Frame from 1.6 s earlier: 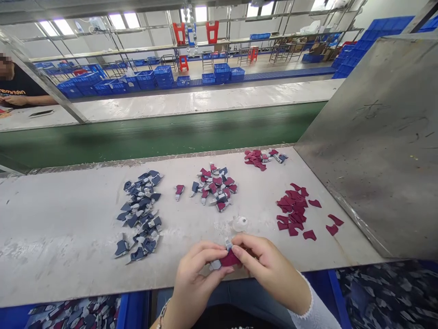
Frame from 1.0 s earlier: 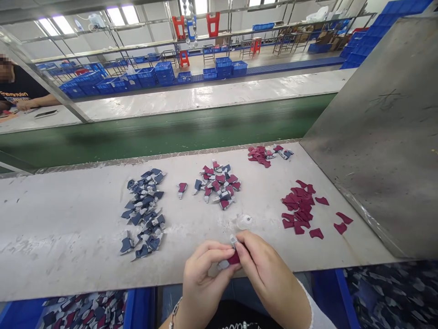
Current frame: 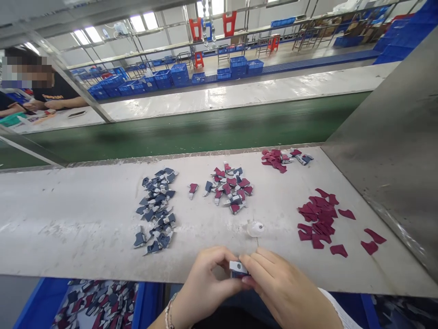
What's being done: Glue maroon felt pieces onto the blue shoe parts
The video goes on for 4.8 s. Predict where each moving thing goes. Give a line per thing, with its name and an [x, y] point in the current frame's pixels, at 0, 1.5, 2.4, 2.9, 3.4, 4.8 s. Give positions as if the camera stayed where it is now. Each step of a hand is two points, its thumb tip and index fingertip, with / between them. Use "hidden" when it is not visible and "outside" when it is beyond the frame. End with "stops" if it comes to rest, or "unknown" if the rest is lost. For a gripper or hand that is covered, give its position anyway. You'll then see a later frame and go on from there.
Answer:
blue shoe part with maroon felt: [238, 269] [231, 204] stops
right hand: [248, 272]/[243, 282] [274, 257]/[267, 226] [280, 260]/[272, 237] [272, 250]/[271, 228] [249, 231]/[245, 221] [245, 244]/[246, 241]

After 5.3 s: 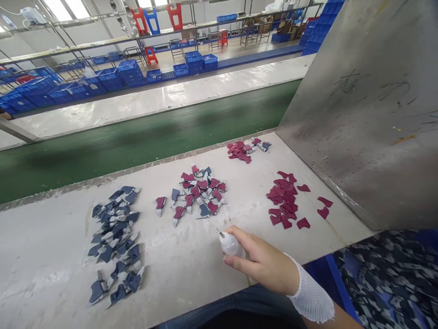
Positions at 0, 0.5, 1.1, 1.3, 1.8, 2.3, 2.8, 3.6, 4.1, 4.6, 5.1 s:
translucent glue bottle: [231, 245] [242, 245] [265, 260] [266, 256] [256, 275] [254, 283] [258, 283] [259, 290] [267, 303] [269, 308] [267, 293]
blue and grey shoe part: hidden hidden [209, 255] [213, 257] [218, 255] [220, 266] [220, 266] [221, 265] [220, 266] [217, 266] [216, 264]
right hand: [223, 257]/[225, 250] [237, 253]/[230, 234] [256, 275]/[247, 248] [257, 270]/[250, 242] [238, 280]/[238, 265] [229, 286]/[241, 283] [232, 288]/[243, 285] [232, 296]/[241, 289] [239, 303]/[250, 299] [240, 308]/[241, 295] [241, 291]/[251, 294]

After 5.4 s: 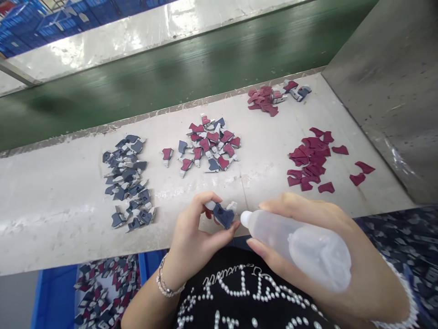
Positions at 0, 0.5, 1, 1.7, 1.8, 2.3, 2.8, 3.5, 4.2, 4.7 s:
translucent glue bottle: [298, 246] [315, 236] [254, 187] stops
blue and grey shoe part: [223, 214] [218, 215] [211, 199] [214, 204] [216, 208] [229, 223] [231, 225] [232, 235] [228, 237] [230, 238]
maroon felt piece: hidden hidden hidden [295, 153] [286, 183] [240, 238] [234, 227] [235, 239] hidden hidden
left hand: [233, 224]/[221, 203] [234, 224]/[215, 207] [219, 203]/[208, 195] [222, 210]/[212, 202] [224, 214]/[213, 207] [234, 230]/[223, 225] [238, 232]/[230, 227] [238, 246]/[230, 240] [244, 247]/[235, 243] [239, 245]/[234, 245]
right hand: [254, 240]/[273, 247] [262, 234]/[265, 209] [249, 195]/[246, 177] [298, 157]/[285, 155] [289, 183]/[278, 178] [244, 232]/[244, 234] [238, 227]/[246, 228] [241, 227]/[234, 231] [248, 239]/[224, 237] [239, 245]/[239, 258]

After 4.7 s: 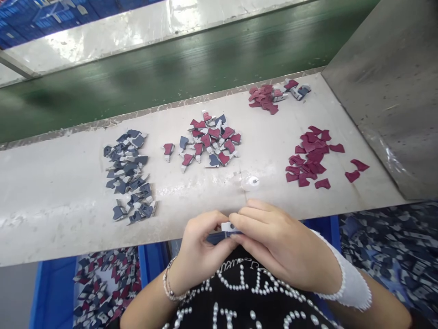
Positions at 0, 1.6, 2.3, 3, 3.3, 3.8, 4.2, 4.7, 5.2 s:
translucent glue bottle: [252, 183] [245, 190] [276, 197] [296, 226] [287, 230] [273, 241] [274, 245] [272, 246] [284, 263]
blue and grey shoe part: hidden [159, 207] [206, 193] [213, 200] [221, 208] [223, 213] [223, 214] [221, 212] [223, 211]
left hand: [239, 236]/[234, 235] [168, 209]/[167, 192] [207, 200]/[204, 195] [204, 190]/[205, 181] [236, 221]/[217, 189] [240, 229]/[221, 205] [240, 228]/[220, 205] [238, 226]/[217, 203] [235, 224]/[217, 199]
right hand: [239, 234]/[238, 247] [247, 192]/[241, 171] [273, 213]/[257, 193] [269, 239]/[265, 209] [250, 228]/[263, 219] [236, 236]/[260, 239] [236, 238]/[258, 242] [234, 240]/[258, 244] [238, 253]/[264, 253]

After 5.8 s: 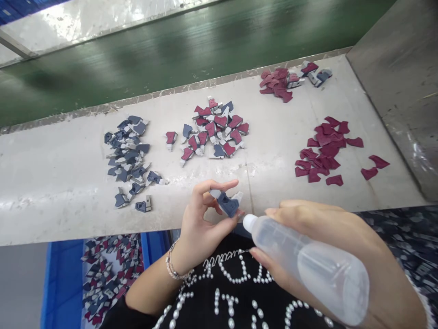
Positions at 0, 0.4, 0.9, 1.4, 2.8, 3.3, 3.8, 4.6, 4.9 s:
translucent glue bottle: [308, 265] [310, 251] [327, 257] [360, 216] [261, 163] stops
blue and grey shoe part: [228, 203] [229, 204] [230, 204] [222, 203] [223, 193] [224, 195] [232, 200] [234, 200] [235, 204]
maroon felt piece: hidden hidden hidden hidden [304, 144] [314, 144] [243, 203] [236, 202] [232, 209]
left hand: [241, 215]/[224, 191] [244, 217]/[228, 192] [245, 217]/[227, 190] [241, 217]/[217, 194] [229, 200]/[222, 189] [232, 202]/[223, 193] [238, 206]/[231, 199] [236, 211]/[233, 199] [236, 214]/[234, 204]
right hand: [254, 248]/[281, 252] [256, 235]/[294, 243] [262, 237]/[299, 244] [288, 207]/[290, 172] [305, 149]/[303, 151] [317, 147]/[306, 150] [250, 199]/[254, 204] [243, 199]/[249, 197] [235, 204]/[234, 205]

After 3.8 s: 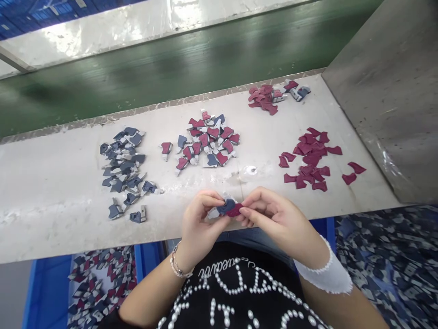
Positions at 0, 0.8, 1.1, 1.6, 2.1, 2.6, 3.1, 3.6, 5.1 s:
translucent glue bottle: [250, 171] [250, 171] [250, 171] [250, 171] [250, 171] [250, 171] [250, 171] [250, 171] [286, 221]
blue and grey shoe part: [225, 207] [225, 208] [226, 211] [227, 212] [225, 227] [225, 241] [224, 235] [156, 126] [156, 126]
maroon felt piece: [235, 210] [227, 210] [224, 216] [226, 219] hidden hidden hidden hidden [157, 124]
blue and grey shoe part: [149, 187] [149, 187] [149, 187] [149, 187] [149, 187] [149, 187] [149, 187] [149, 187] [215, 205]
left hand: [231, 213]/[224, 206] [229, 218]/[225, 206] [228, 221]/[226, 211] [230, 224]/[225, 213] [232, 231]/[226, 229] [231, 241]/[225, 242] [236, 240]/[224, 241] [164, 178]/[161, 164] [227, 215]/[210, 182]
right hand: [240, 206]/[244, 210] [234, 206]/[240, 204] [227, 211]/[226, 212] [233, 219]/[221, 215] [236, 228]/[221, 226] [233, 241]/[233, 248] [230, 236]/[228, 235] [254, 188]/[260, 177] [255, 230]/[261, 212]

